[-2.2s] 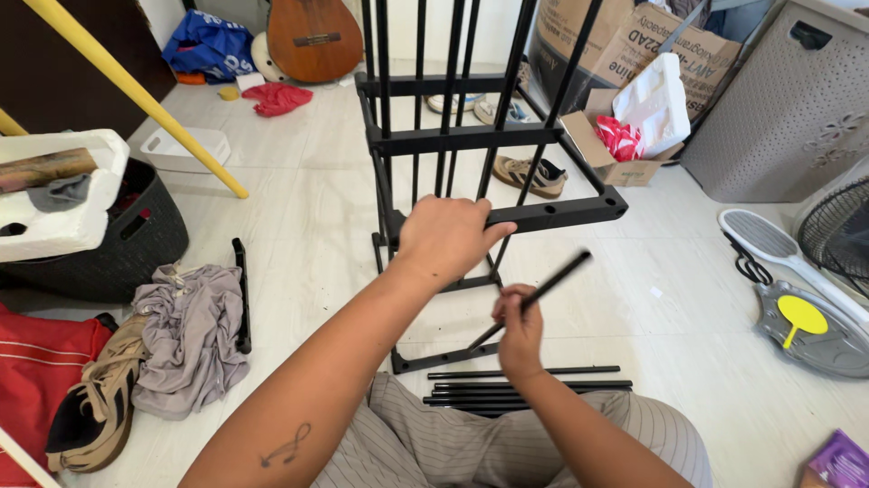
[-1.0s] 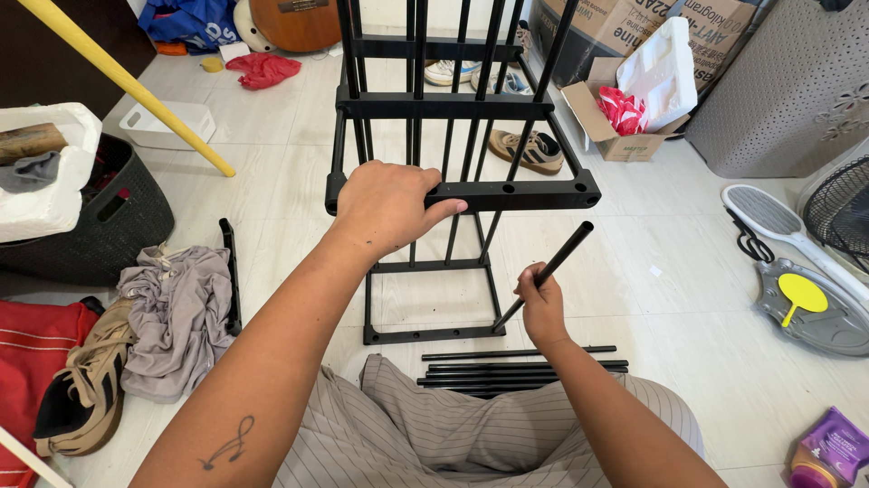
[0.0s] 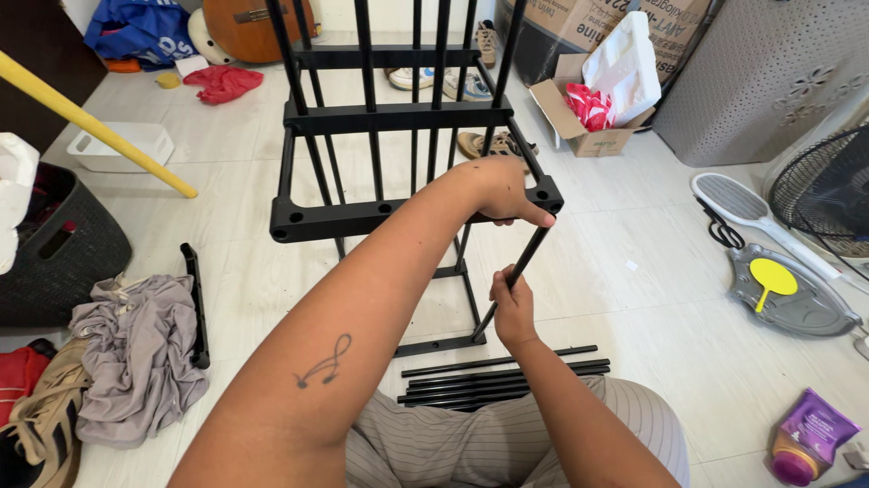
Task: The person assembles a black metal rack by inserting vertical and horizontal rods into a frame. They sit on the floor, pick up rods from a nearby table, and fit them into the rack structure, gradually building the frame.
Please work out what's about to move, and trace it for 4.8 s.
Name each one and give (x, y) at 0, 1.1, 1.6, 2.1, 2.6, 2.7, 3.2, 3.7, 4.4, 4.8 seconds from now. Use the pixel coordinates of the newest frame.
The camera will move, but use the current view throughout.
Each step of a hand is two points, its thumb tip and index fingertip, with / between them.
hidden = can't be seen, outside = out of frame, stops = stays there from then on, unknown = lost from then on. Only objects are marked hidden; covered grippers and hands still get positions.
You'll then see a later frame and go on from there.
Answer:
black metal rack frame: (405, 169) (404, 170) (405, 170) (407, 166) (410, 155) (410, 153) (407, 164) (404, 181) (399, 204) (395, 197)
black metal rod: (513, 275) (517, 277) (517, 277) (519, 271) (506, 266) (504, 261) (495, 258) stops
black metal rod: hidden hidden hidden hidden hidden hidden hidden hidden (492, 261) (466, 268)
left hand: (552, 228)/(505, 220) (538, 243)/(504, 206) (530, 230)/(502, 208) (527, 241)/(508, 204) (522, 225)/(509, 184) (522, 226)/(508, 183) (520, 181)/(491, 135) unknown
right hand: (497, 271)/(497, 287) (490, 272)/(492, 286) (489, 269)/(492, 283) (490, 265)/(492, 279) (486, 259)/(492, 268) (484, 264)/(493, 264) (460, 376)/(456, 354) (465, 377)/(460, 368) (486, 258)/(482, 255) (460, 260)/(457, 259)

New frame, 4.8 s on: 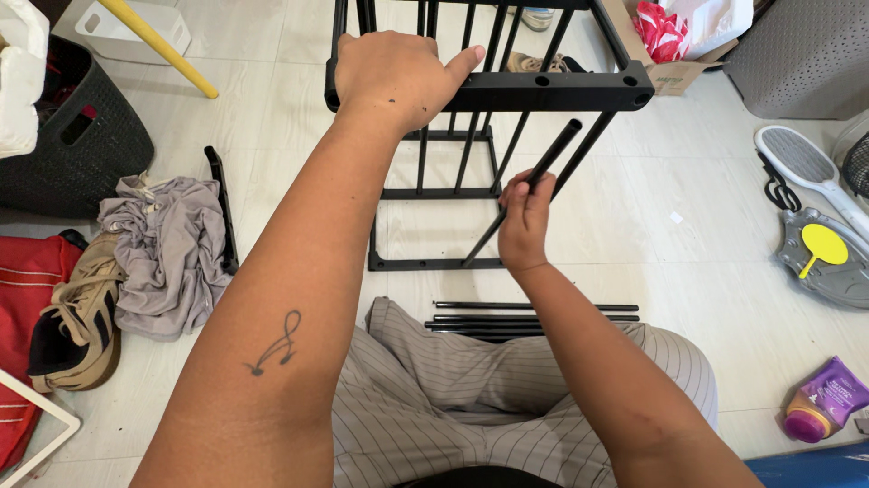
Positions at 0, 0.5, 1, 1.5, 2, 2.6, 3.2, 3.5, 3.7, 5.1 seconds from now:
black metal rack frame: (464, 98) (462, 98) (462, 97) (463, 97) (468, 97) (477, 58) stops
black metal rod: (525, 190) (519, 186) (522, 186) (527, 204) (520, 192) (508, 185) (511, 191) stops
left hand: (475, 53)/(422, 99) (473, 53)/(422, 97) (474, 53)/(423, 96) (474, 54)/(423, 98) (479, 50)/(424, 88) (558, 136)/(520, 114) (542, 148)/(524, 92) (546, 155)/(511, 106) (548, 150)/(512, 111) (527, 152)/(526, 102)
right hand: (522, 180)/(516, 180) (515, 178)/(509, 182) (515, 181)/(508, 184) (519, 200)/(513, 202) (508, 182)/(508, 187) (497, 172)/(499, 177) (493, 179)/(498, 181) (493, 181)/(497, 183) (490, 182)/(494, 184) (489, 194)/(500, 183)

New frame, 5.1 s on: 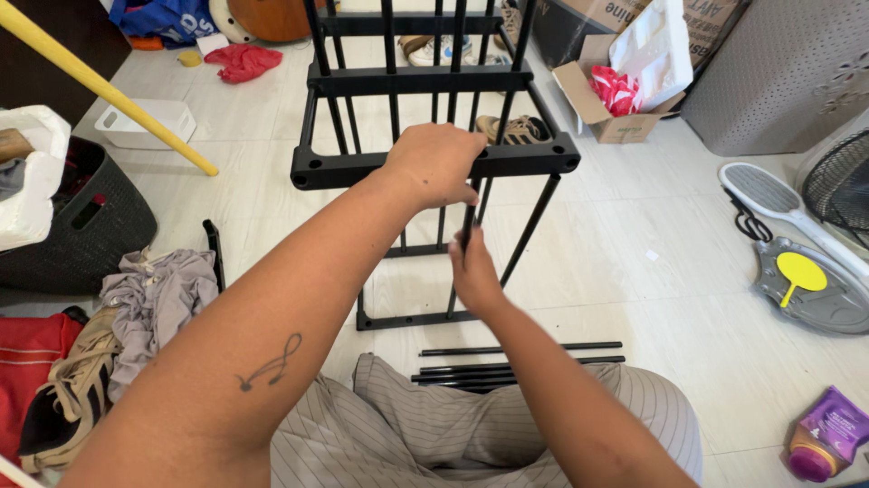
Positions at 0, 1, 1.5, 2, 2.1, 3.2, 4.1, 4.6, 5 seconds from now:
black metal rack frame: (426, 136) (427, 137) (426, 153) stops
black metal rod: (521, 348) (521, 348) (521, 348) (525, 339) (523, 338) (435, 251) (418, 244) (406, 254) (406, 252)
left hand: (472, 206)/(467, 164) (477, 201)/(479, 156) (467, 202)/(514, 137) (425, 316)/(423, 286) (416, 319)/(411, 290) (326, 225)/(304, 210) (341, 227)/(326, 220) (417, 211)/(375, 154) (417, 212)/(397, 186)
right hand: (453, 243)/(463, 232) (540, 184)/(547, 139) (531, 229)/(576, 184) (481, 345)/(477, 328) (480, 348)/(472, 333) (431, 241)/(426, 241) (406, 230)/(409, 239) (395, 236)/(390, 234) (392, 232)/(395, 243)

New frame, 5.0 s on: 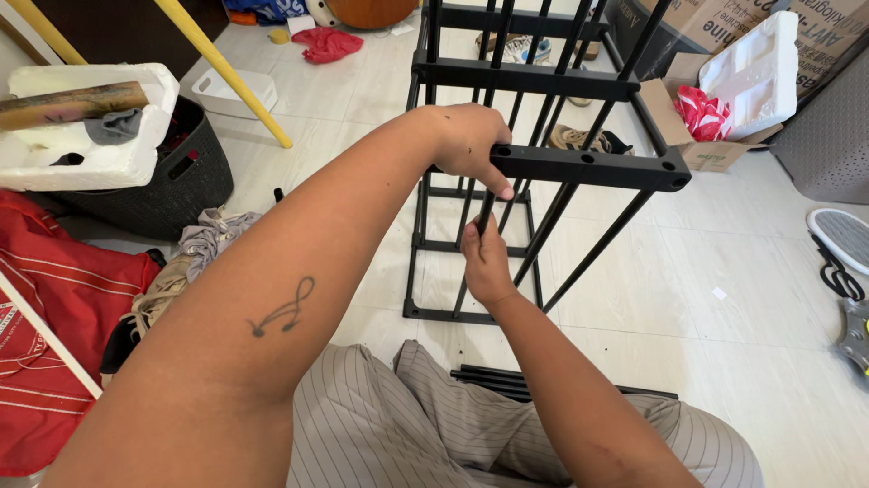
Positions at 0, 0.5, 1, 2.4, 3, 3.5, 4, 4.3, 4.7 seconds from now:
black metal rack frame: (519, 142) (523, 141) (531, 141) (548, 133) (549, 130) (550, 132) (549, 127) (549, 128) (537, 130)
black metal rod: (478, 244) (467, 243) (461, 242) (499, 242) (515, 239) (521, 245) (522, 236) (519, 237) (519, 242)
left hand: (508, 205)/(487, 176) (488, 204)/(498, 173) (456, 190)/(506, 161) (491, 195)/(511, 156) (529, 191)/(520, 149) (516, 171)/(529, 149) (513, 156)/(519, 149) (518, 159)/(521, 150) (508, 192)/(505, 155)
right hand: (469, 222)/(468, 233) (453, 227)/(454, 233) (443, 229)/(447, 233) (480, 225)/(481, 237) (503, 217)/(499, 233) (509, 195)/(566, 173) (504, 170)/(578, 127) (506, 175)/(566, 133) (521, 182)/(567, 132)

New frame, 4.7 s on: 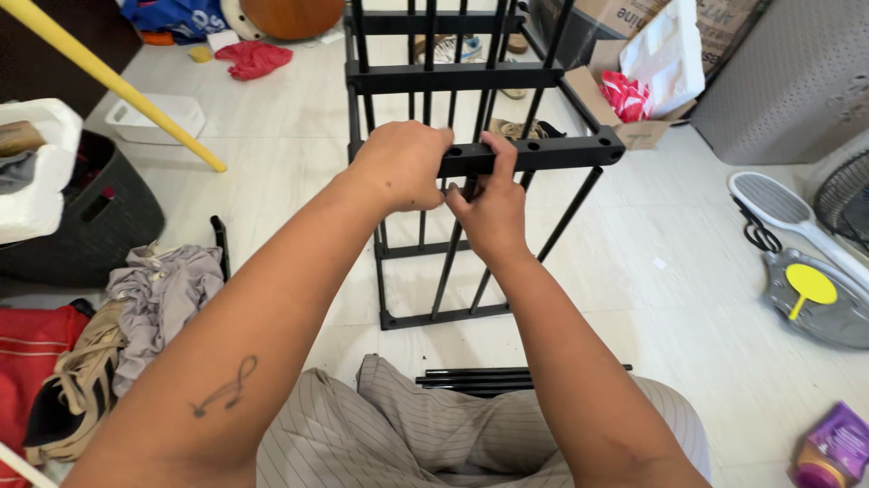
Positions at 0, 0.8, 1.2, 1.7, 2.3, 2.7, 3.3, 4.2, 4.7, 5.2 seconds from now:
black metal rack frame: (462, 133) (473, 130) (476, 135) (478, 131) (474, 129) (471, 213) stops
black metal rod: hidden hidden hidden hidden hidden hidden hidden (484, 278) (430, 260) (424, 252)
left hand: (439, 197)/(432, 161) (476, 192)/(432, 170) (469, 191)/(433, 168) (461, 188)/(447, 165) (461, 194)/(445, 155) (498, 204)/(513, 106) (446, 314)/(444, 282) (395, 331)/(374, 309) stops
right hand: (453, 185)/(488, 132) (443, 189)/(503, 123) (448, 187)/(527, 153) (452, 183)/(528, 154) (482, 240)/(518, 219) (477, 329)/(482, 316) (485, 371)/(481, 355) (485, 276)/(471, 275) (444, 241)/(429, 253) (434, 235)/(421, 250)

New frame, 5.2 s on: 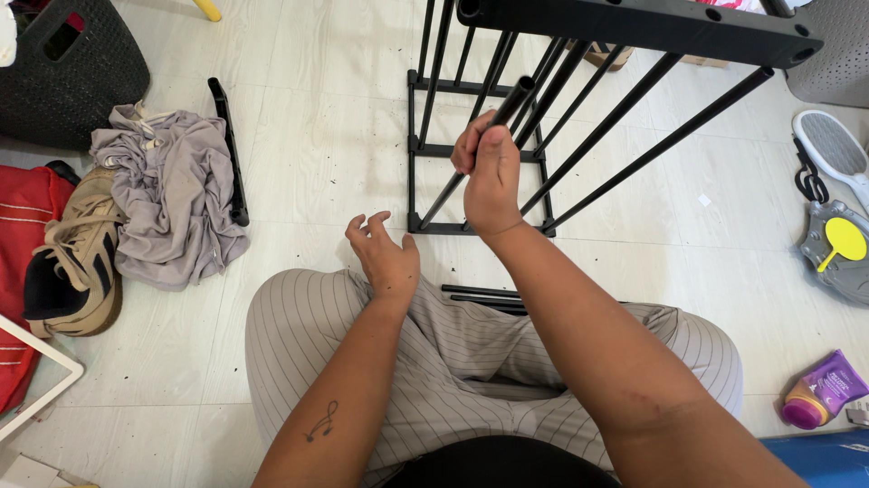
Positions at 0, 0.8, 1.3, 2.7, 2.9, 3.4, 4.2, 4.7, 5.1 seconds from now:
black metal rack frame: (543, 92) (543, 92) (543, 92) (566, 11) stops
black metal rod: (475, 152) (442, 137) (434, 135) (435, 150) (442, 157) (440, 153) (444, 148) (439, 154) (437, 155)
left hand: (408, 240)/(386, 216) (482, 79)/(461, 49) (478, 54)/(478, 32) (478, 71)/outside (492, 75)/outside (467, 71)/outside (442, 83)/outside (454, 78)/outside (452, 72)/outside
right hand: (499, 129)/(471, 148) (412, 137)/(422, 125) (434, 104)/(415, 90) (549, 64)/(590, 11) (553, 67)/outside (542, 78)/(577, 3) (476, 78)/(517, 6) (463, 69)/outside (464, 62)/outside

